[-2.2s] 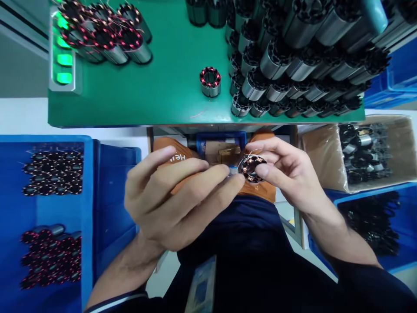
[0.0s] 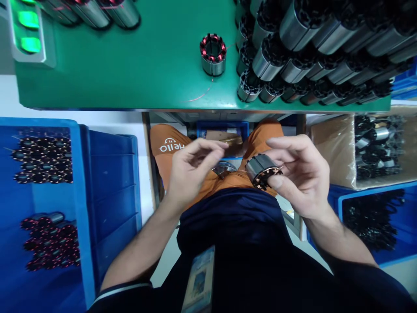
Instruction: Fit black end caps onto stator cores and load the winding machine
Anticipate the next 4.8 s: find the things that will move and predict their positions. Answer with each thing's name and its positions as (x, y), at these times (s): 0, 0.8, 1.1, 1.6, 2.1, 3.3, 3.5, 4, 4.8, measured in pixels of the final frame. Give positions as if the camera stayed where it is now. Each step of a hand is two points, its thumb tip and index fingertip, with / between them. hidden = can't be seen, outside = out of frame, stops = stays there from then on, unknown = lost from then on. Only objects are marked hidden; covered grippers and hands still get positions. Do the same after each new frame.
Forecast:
stator with copper windings: (263, 171) (237, 175) (235, 170) (237, 170) (248, 176) (265, 193) (253, 185) (248, 192) (256, 192)
left hand: (232, 158)/(226, 158) (252, 182)/(246, 158) (259, 171)/(250, 156) (248, 169)/(254, 164) (257, 188)/(244, 160) (257, 194)/(268, 185) unknown
right hand: (257, 181)/(260, 143) (249, 189)/(259, 174) (260, 175)/(264, 175) (246, 175)/(249, 169) (257, 185)/(266, 186) (265, 213)/(256, 183) (268, 193)/(260, 183) (286, 210)/(293, 185) (260, 200)/(285, 203)

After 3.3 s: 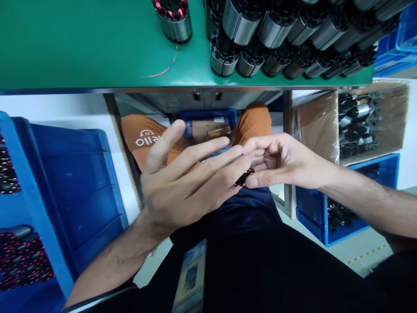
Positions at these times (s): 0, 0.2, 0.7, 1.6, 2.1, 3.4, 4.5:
stator with copper windings: (244, 176) (231, 168) (228, 176) (237, 176) (239, 176) outside outside
stator with red windings: hidden hidden hidden hidden hidden outside (246, 140)
right hand: (248, 198)/(237, 168) (250, 176)/(243, 167) (269, 191)/(276, 165) (242, 185)/(271, 185) (246, 183)/(275, 189) (246, 191)/(250, 193) (241, 141)/(238, 120)

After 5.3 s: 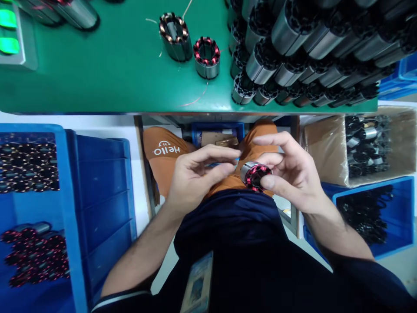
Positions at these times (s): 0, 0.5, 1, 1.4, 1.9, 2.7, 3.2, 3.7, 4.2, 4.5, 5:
stator with red windings: (256, 176) (251, 177) (236, 185) (233, 172) (237, 180) (242, 187) (251, 188) (255, 191) (252, 187) (244, 187) (244, 189)
left hand: (238, 166)/(237, 164) (240, 189)/(225, 161) (246, 186)/(247, 173) (254, 172)/(242, 159) (254, 180)/(245, 169) (249, 195)/(255, 185) (252, 198)/(262, 188) (250, 198)/(266, 200) (244, 187)/(257, 194) (242, 190)/(257, 181) (242, 187)/(246, 178)
right hand: (252, 187)/(253, 145) (249, 187)/(252, 147) (266, 164)/(268, 162) (247, 183)/(253, 180) (234, 184)/(240, 168) (254, 198)/(259, 192) (256, 209)/(272, 206) (260, 207)/(268, 204) (266, 204)/(269, 202) (263, 200)/(293, 193) (266, 180)/(284, 193)

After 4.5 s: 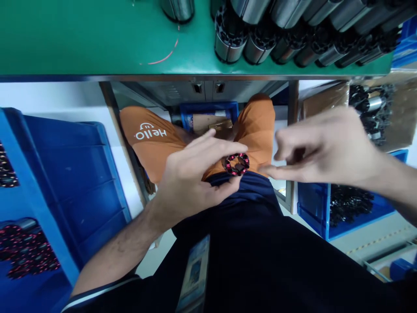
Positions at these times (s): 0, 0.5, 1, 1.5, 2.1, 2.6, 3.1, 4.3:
stator with red windings: (237, 164) (237, 166) (188, 7) outside stops
stator with copper windings: hidden hidden hidden hidden (252, 150) (286, 98) (256, 134) (207, 149)
left hand: (236, 169)/(252, 157) (235, 165)/(239, 153) (196, 22)/(187, 13) outside (242, 170)/(243, 151) (211, 157)/(218, 155) (219, 129)/(217, 139) (240, 148)/(216, 132)
right hand: (259, 178)/(293, 167) (262, 155)/(282, 169) (244, 175)/(243, 177) (242, 193)/(237, 194) (231, 161)/(223, 120) (271, 109)/(262, 94) (237, 156)/(245, 112) (256, 145)/(260, 121)

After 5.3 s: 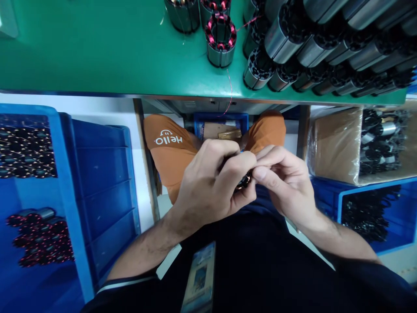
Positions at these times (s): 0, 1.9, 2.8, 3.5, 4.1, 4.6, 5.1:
stator with copper windings: (238, 174) (254, 183) (251, 181) (189, 30) stops
stator with red windings: outside outside outside outside (252, 149) (265, 163) (276, 151)
left hand: (253, 175)/(256, 165) (254, 191)/(266, 176) (251, 187)/(262, 189) (155, 25)/outside (251, 164)/(253, 100) (239, 179)/(268, 189) (239, 157)/(239, 153)
right hand: (247, 177)/(251, 172) (267, 189)/(296, 186) (268, 195)/(282, 195) (260, 199)/(256, 198) (276, 176)/(267, 133) (264, 173)/(254, 145) (267, 166)/(277, 130)

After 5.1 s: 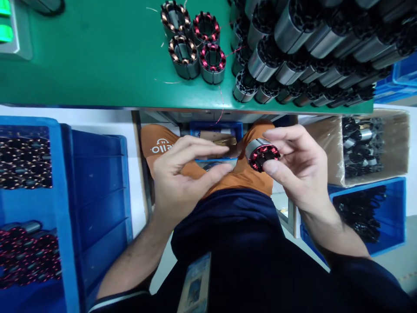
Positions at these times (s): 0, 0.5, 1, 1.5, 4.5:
stator with red windings: (262, 156) (244, 170) (239, 173) (226, 176) (245, 190)
left hand: (230, 163)/(230, 158) (235, 163)/(232, 159) (245, 194)/(228, 149) (246, 179)/(232, 160) (245, 198)/(254, 185)
right hand: (252, 168)/(262, 137) (235, 185)/(243, 146) (233, 189)/(238, 145) (273, 151)/(274, 149) (253, 205)/(280, 196)

